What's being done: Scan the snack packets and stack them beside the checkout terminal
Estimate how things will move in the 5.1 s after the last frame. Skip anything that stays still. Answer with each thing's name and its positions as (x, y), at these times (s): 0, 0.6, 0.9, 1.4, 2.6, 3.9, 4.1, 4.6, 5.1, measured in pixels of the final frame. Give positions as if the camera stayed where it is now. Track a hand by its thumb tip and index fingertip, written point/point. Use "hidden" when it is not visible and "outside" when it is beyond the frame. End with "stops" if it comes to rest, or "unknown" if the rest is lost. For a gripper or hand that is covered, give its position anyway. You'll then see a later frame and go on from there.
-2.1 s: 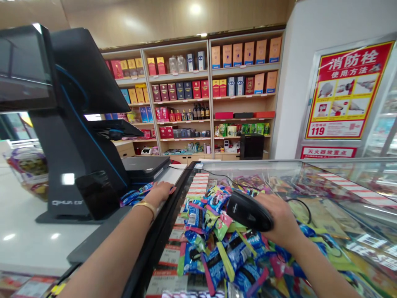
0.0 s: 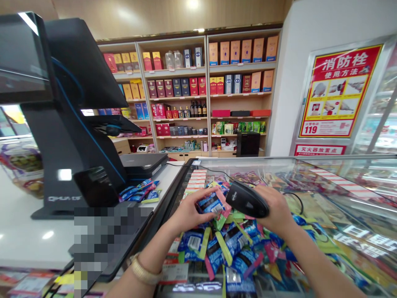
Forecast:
blue and green snack packet: (153, 195) (153, 195) (154, 194) (156, 191) (208, 187) hidden hidden hidden hidden
blue, pink and green snack packet: hidden hidden hidden hidden hidden hidden (143, 189) (167, 173) (184, 191)
left hand: (215, 215)/(217, 189) (192, 188)/(193, 181) (156, 202)/(161, 190) (153, 193)/(156, 190) (206, 198)/(205, 182) (147, 190)/(146, 190) (140, 183)/(142, 185) (160, 171)/(161, 171) (190, 183)/(192, 177)

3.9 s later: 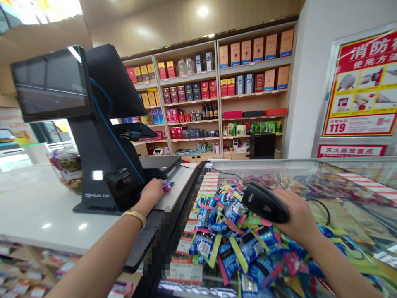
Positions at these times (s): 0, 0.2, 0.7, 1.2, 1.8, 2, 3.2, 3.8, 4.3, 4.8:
black barcode scanner: (265, 203) (265, 203) (263, 204) (262, 212) (254, 219) (262, 211) (265, 204) (263, 207) (260, 217) (263, 212)
blue, pink and green snack packet: hidden (160, 189) (181, 174) (197, 193) (208, 198) (216, 203) (216, 217) (216, 217) hidden hidden
blue and pink snack packet: hidden hidden hidden hidden hidden hidden hidden (180, 181) (205, 195) (213, 202)
left hand: (164, 190)/(163, 190) (157, 183)/(159, 185) (175, 173)/(176, 173) (203, 185)/(205, 179) (211, 186)/(207, 187) (214, 188)/(211, 191) (159, 193)/(159, 193) (185, 178)/(186, 176) (207, 184)/(203, 184) (211, 185)/(209, 187)
right hand: (266, 210)/(264, 200) (267, 209)/(264, 200) (264, 210)/(263, 202) (264, 216)/(259, 209) (259, 223)/(254, 216) (264, 215)/(260, 210) (266, 209)/(264, 202) (264, 212)/(263, 205) (263, 220)/(258, 216) (266, 217)/(260, 211)

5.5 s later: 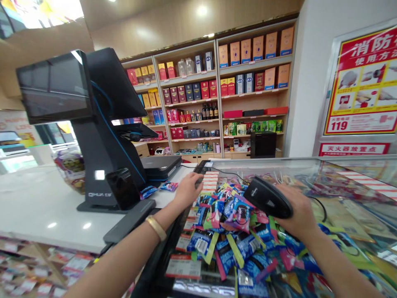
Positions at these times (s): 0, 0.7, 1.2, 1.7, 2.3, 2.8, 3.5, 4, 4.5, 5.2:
black barcode scanner: (268, 198) (266, 202) (259, 207) (254, 207) (267, 197) (265, 199) (266, 201) (263, 200) (263, 203) (256, 211)
blue and pink snack packet: (169, 187) (174, 183) (187, 180) (201, 189) (224, 189) hidden hidden hidden hidden hidden
blue and pink snack packet: (148, 192) (148, 192) (148, 192) (148, 192) (148, 192) (148, 192) (152, 189) (156, 187) (185, 183) (205, 189)
left hand: (201, 184)/(204, 178) (172, 188)/(176, 180) (182, 176)/(190, 178) (196, 186)/(202, 180) (227, 188)/(226, 180) (182, 188)/(182, 178) (153, 189)/(155, 191) (153, 186)/(156, 186) (185, 184)/(188, 179) (202, 185)/(206, 183)
right hand: (269, 203)/(267, 197) (268, 205)/(265, 199) (263, 212)/(259, 205) (263, 214)/(256, 208) (269, 203)/(267, 198) (269, 206)/(265, 197) (269, 206)/(266, 199) (265, 206)/(262, 196) (265, 208)/(263, 202) (262, 217)/(253, 207)

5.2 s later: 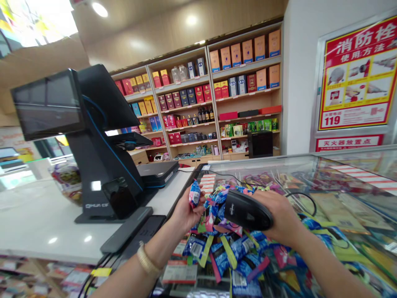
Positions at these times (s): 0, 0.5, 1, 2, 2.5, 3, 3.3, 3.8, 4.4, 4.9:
black barcode scanner: (248, 211) (273, 193) (324, 245) (267, 214) (284, 191) (259, 180) (261, 184) (254, 189) (246, 203) (245, 203)
blue and pink snack packet: (195, 194) (198, 201) hidden hidden hidden hidden hidden hidden hidden hidden
heap of colorful snack packets: (233, 237) (233, 237) (240, 229) (240, 211) (240, 212) (232, 210) (235, 222) stops
blue and pink snack packet: hidden hidden hidden hidden hidden hidden hidden (196, 186) (207, 189) (207, 189)
left hand: (197, 189)/(200, 187) (196, 194)/(193, 188) (217, 271)/(204, 214) (241, 244)/(223, 197) (245, 262)/(248, 214) (259, 260)/(278, 249) (220, 202)/(217, 184) (201, 187)/(202, 179) (213, 195)/(214, 180) (210, 192)/(215, 183)
right hand: (254, 217)/(246, 207) (265, 195)/(269, 181) (325, 245)/(319, 223) (284, 225)/(273, 206) (301, 205)/(290, 184) (268, 190)/(265, 177) (267, 193)/(266, 180) (261, 199)/(259, 186) (255, 209)/(248, 198) (250, 212)/(246, 202)

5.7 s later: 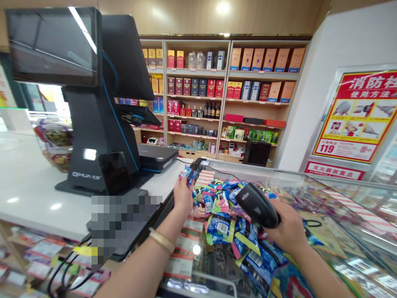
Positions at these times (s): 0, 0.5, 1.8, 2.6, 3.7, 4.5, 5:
black barcode scanner: (257, 205) (263, 202) (260, 203) (243, 224) (258, 207) (259, 204) (254, 209)
blue and pink snack packet: (188, 175) (164, 187) stops
blue and pink snack packet: hidden hidden (207, 196) (206, 200) (167, 173) stops
blue and pink snack packet: hidden hidden hidden hidden hidden (215, 195) (210, 180)
left hand: (185, 177)/(186, 175) (166, 173)/(168, 173) (204, 191)/(204, 193) (210, 185)/(206, 188) (183, 178)/(181, 179) (218, 195)/(216, 192) (204, 181)/(207, 181)
right hand: (262, 215)/(259, 204) (266, 212)/(264, 199) (263, 212)/(263, 201) (251, 234)/(244, 224) (265, 217)/(260, 205) (265, 213)/(260, 201) (261, 218)/(255, 205)

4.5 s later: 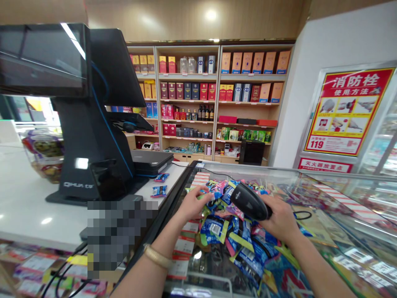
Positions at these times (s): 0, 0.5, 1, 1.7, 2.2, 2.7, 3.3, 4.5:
black barcode scanner: (251, 202) (245, 207) (240, 207) (249, 204) (247, 204) (246, 204) (242, 209) (247, 208)
blue and pink snack packet: (208, 196) (203, 182) (208, 183) (157, 187) (148, 194) stops
blue and pink snack packet: hidden hidden hidden hidden (202, 198) (197, 187) (204, 179) (170, 180)
left hand: (212, 196)/(210, 193) (198, 183)/(201, 183) (202, 186)/(205, 184) (152, 183)/(162, 180) (205, 207)/(200, 190) (196, 186)/(196, 187) (201, 184)/(202, 182) (168, 181)/(169, 180)
right hand: (256, 210)/(252, 199) (252, 215)/(247, 203) (248, 216)/(241, 206) (255, 212)/(251, 201) (254, 213)/(249, 202) (253, 213)/(249, 200) (250, 218)/(243, 207) (255, 216)/(247, 205)

